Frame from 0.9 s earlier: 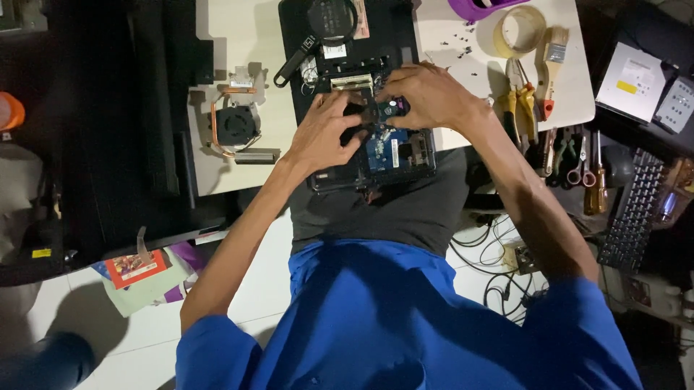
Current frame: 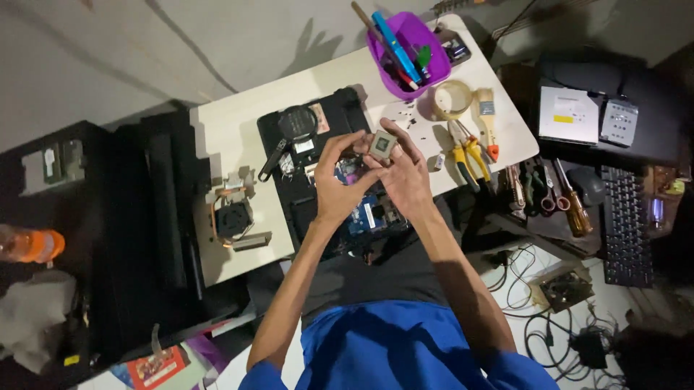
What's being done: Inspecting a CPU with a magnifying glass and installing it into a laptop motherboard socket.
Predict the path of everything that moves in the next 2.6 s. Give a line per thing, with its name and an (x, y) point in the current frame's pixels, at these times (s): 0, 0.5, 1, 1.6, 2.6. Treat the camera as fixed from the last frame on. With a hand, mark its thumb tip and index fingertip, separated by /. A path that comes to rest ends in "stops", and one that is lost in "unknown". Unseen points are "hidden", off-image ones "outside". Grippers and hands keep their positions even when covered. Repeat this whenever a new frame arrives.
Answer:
small square CPU chip: (382, 145) (390, 133) (331, 140) (263, 135) (340, 18)
black magnifying glass: (294, 129) (294, 129) (294, 129) (288, 118) (443, 38)
left hand: (389, 168)/(363, 128) (388, 138)/(386, 127) (327, 144)/(335, 133) (246, 139)/(265, 124) (321, 14)/(354, 2)
right hand: (393, 148)/(384, 121) (388, 140)/(399, 120) (341, 143)/(346, 125) (281, 140)/(287, 145) (440, 82)/(436, 68)

